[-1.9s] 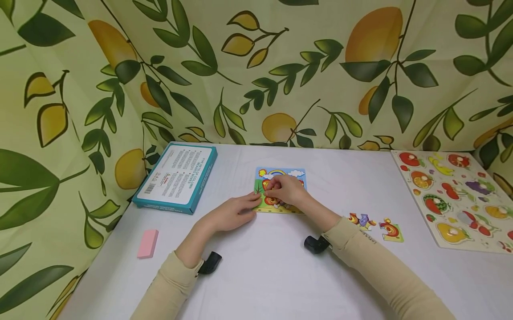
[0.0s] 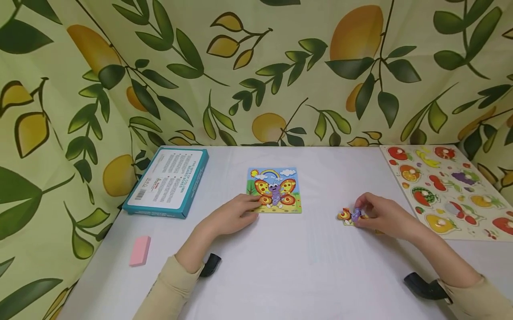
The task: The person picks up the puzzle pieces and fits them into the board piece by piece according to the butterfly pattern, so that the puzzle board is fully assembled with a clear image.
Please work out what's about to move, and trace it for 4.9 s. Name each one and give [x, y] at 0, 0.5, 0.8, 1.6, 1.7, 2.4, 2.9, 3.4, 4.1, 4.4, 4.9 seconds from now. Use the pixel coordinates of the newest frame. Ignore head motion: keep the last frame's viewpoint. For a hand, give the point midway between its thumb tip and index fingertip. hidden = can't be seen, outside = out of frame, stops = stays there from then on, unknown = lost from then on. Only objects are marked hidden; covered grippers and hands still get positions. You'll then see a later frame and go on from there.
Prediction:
puzzle piece with purple butterfly body: [353, 216] [287, 199] [274, 197] [273, 201] stops
puzzle piece with orange right wing: [381, 225] [381, 225] [381, 225] [381, 225] [381, 225] [381, 225] [381, 225] [381, 225] [382, 223] [382, 223] [292, 201]
right hand: [357, 218] [295, 195] [280, 195] [278, 198] [278, 198] [277, 197] [279, 200] [280, 202] [380, 220] [385, 224] [306, 197]

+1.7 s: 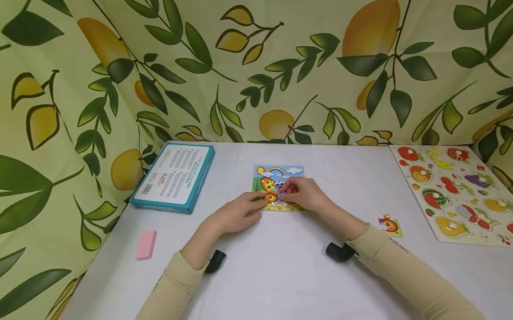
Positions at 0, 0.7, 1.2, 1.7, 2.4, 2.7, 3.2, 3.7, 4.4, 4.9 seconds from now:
puzzle piece with orange right wing: [391, 226] [391, 226] [391, 226] [391, 226] [391, 225] [391, 225] [299, 199] [294, 199] stops
right hand: [284, 196] [284, 196] [285, 199] [286, 201] [389, 222] [394, 226] [313, 196] [302, 195] stops

